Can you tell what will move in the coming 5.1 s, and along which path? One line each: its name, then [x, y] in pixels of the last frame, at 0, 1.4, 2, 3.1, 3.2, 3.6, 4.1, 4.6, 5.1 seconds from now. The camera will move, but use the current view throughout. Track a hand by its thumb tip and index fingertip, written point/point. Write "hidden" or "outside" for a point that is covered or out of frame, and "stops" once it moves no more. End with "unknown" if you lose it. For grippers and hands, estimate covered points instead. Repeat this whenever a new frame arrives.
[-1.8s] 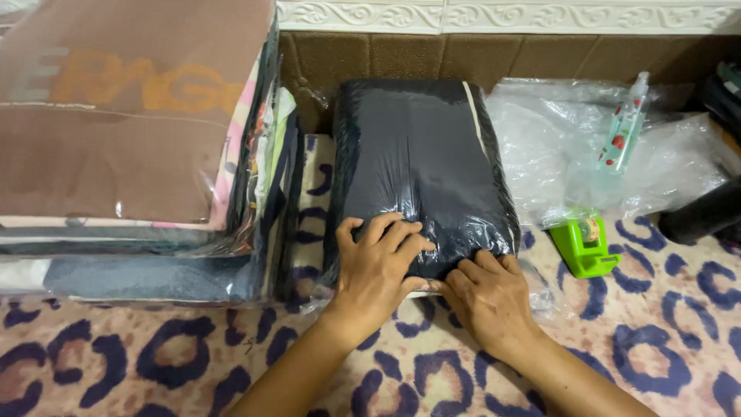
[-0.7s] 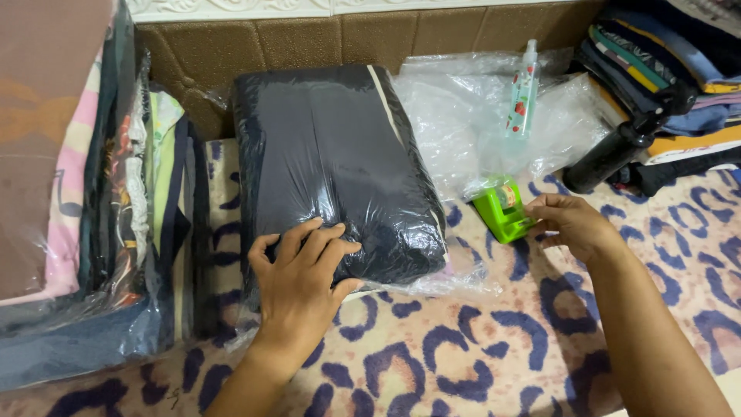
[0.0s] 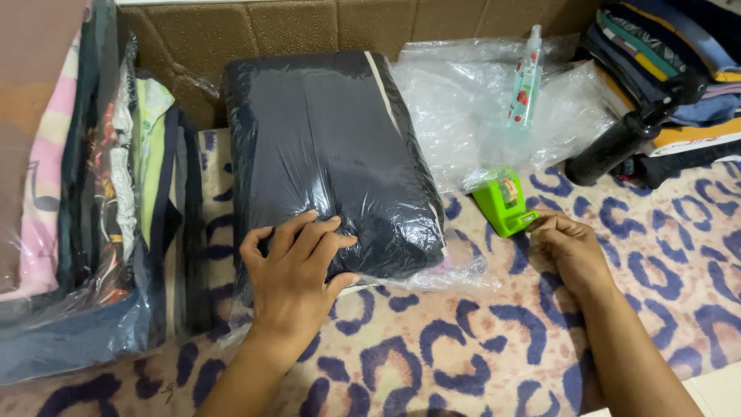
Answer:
left hand: [352, 279]/[347, 240] [352, 275]/[361, 239] [352, 275]/[359, 235] [347, 276]/[358, 236] [349, 276]/[358, 236] [352, 275]/[357, 234] [353, 274]/[360, 237] [358, 258]/[355, 226] [347, 265]/[341, 250]
right hand: [538, 235]/[542, 239] [375, 283]/[372, 277] [376, 279]/[388, 242] [377, 277]/[369, 266] [380, 273]/[370, 262] [369, 271]/[371, 258] [370, 265]/[377, 231] [368, 270]/[371, 238] [380, 282]/[373, 264]

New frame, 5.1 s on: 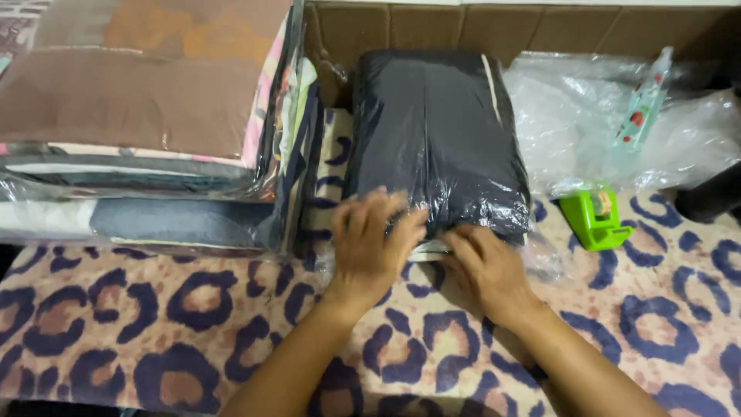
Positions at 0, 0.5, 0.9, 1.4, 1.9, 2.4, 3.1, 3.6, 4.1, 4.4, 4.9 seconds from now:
dark folded clothes in a clear plastic bag: [435, 151] [430, 142] [429, 157] [430, 147] [428, 164] [428, 161] [426, 161] [427, 163] [424, 149] [426, 145] [434, 150]
left hand: [423, 225]/[422, 209] [356, 248]/[357, 252] [351, 251]/[348, 270] [451, 84]/[415, 18] [393, 87]/[358, 77] [392, 80]/[359, 73] [380, 84]/[355, 80] [374, 91]/[352, 82] [383, 114]/[349, 97] [367, 204]/[338, 165] [340, 262]/[339, 240]
right hand: [445, 255]/[443, 236] [515, 252]/[515, 249] [514, 256]/[516, 273] [501, 84]/[511, 36] [456, 86]/[469, 58] [459, 81]/[472, 59] [467, 85]/[485, 73] [474, 91]/[489, 76] [465, 105]/[481, 66] [493, 238]/[495, 180] [544, 272]/[531, 267]

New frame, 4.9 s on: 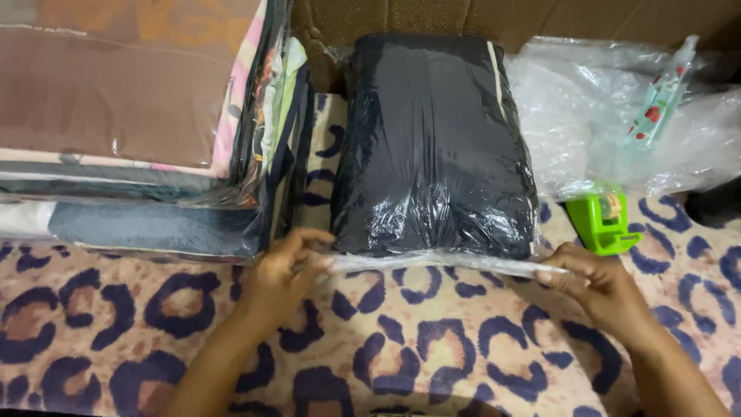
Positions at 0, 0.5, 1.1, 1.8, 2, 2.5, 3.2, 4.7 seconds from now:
left hand: [328, 265]/[328, 241] [470, 268]/[485, 244] [483, 267]/[477, 263] [493, 264]/[492, 262] [496, 264]/[490, 261] [505, 292]/[496, 283] [523, 267]/[522, 297] [546, 261]/[539, 264]
right hand: [542, 280]/[529, 274] [541, 271]/[528, 276] [510, 276]/[512, 272] [509, 286]/[513, 263] [514, 304]/[518, 261] [526, 272]/[516, 273] [545, 281]/[518, 279] [500, 307]/[508, 299]

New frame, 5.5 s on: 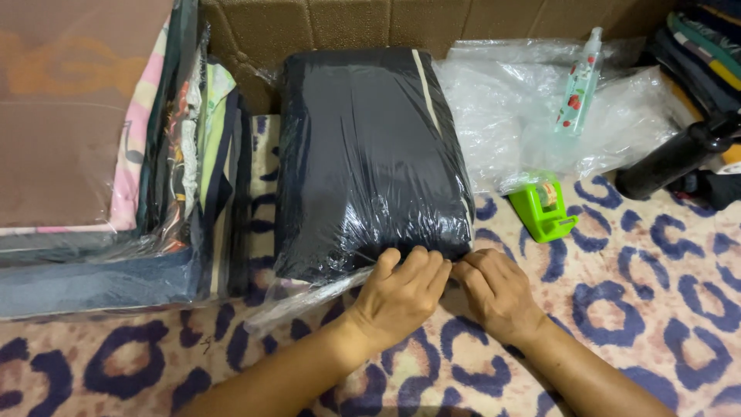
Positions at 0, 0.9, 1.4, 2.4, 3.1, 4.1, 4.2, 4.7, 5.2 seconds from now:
left hand: [437, 266]/[436, 264] [428, 269]/[420, 264] [428, 271]/[429, 266] [425, 270]/[425, 268] [427, 266]/[426, 269] [432, 276]/[431, 282] [433, 277]/[431, 280] [435, 276]/[437, 279] [432, 272]/[429, 278]
right hand: [456, 274]/[455, 264] [454, 277]/[446, 262] [502, 250]/[502, 239] [579, 217]/[575, 222] [579, 235]/[578, 236] [472, 274]/[456, 279] [471, 275]/[453, 277] [475, 261]/[450, 276] [478, 265]/[449, 280]

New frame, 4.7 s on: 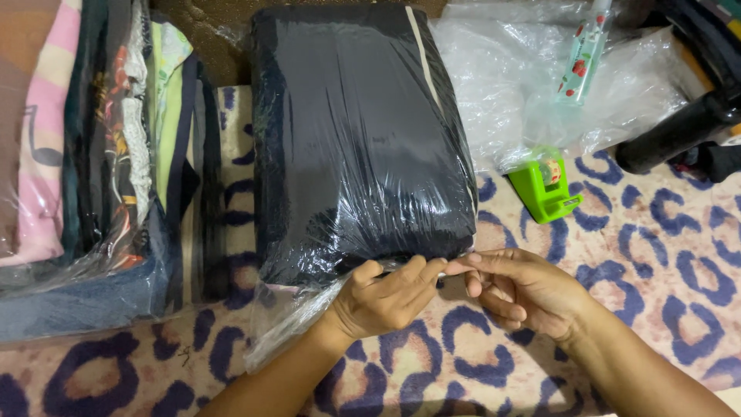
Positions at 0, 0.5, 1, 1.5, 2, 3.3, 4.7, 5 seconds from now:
left hand: [436, 272]/[438, 274] [433, 268]/[430, 273] [431, 264]/[433, 267] [434, 262]/[432, 270] [438, 266]/[433, 273] [429, 279]/[434, 254] [280, 300]/[284, 300] [289, 291]/[283, 295]
right hand: [478, 252]/[450, 268] [481, 255]/[450, 272] [481, 271]/[457, 280] [460, 284]/[459, 278] [459, 288]/[451, 267] [444, 273]/[443, 267] [296, 312]/[289, 295] [300, 306]/[287, 291]

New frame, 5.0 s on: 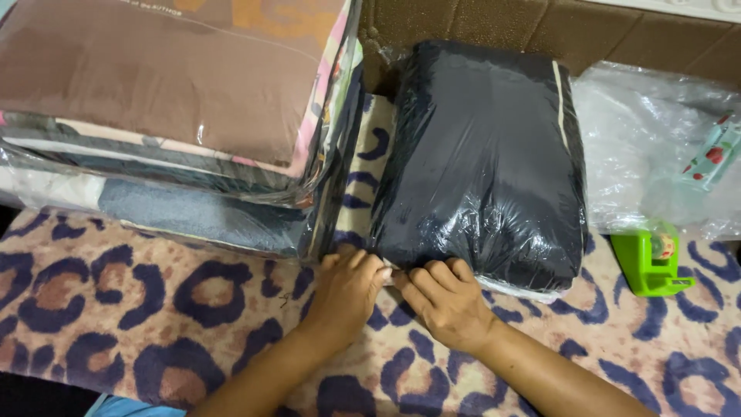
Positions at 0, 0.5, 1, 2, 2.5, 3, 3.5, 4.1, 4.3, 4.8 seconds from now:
left hand: [387, 273]/[380, 275] [382, 272]/[369, 272] [371, 280]/[380, 279] [398, 292]/[404, 270] [411, 286]/[427, 272] [427, 282]/[425, 280] [428, 288]/[429, 280] [432, 285]/[441, 276] [427, 288]/[422, 271] [416, 285]/[427, 279]
right hand: [401, 285]/[395, 269] [403, 287]/[407, 273] [389, 295]/[386, 287] [412, 317]/[405, 296] [435, 279]/[431, 277] [442, 279]/[434, 269] [445, 290]/[440, 277] [446, 287]/[443, 285] [448, 291]/[442, 282] [465, 308]/[463, 283]

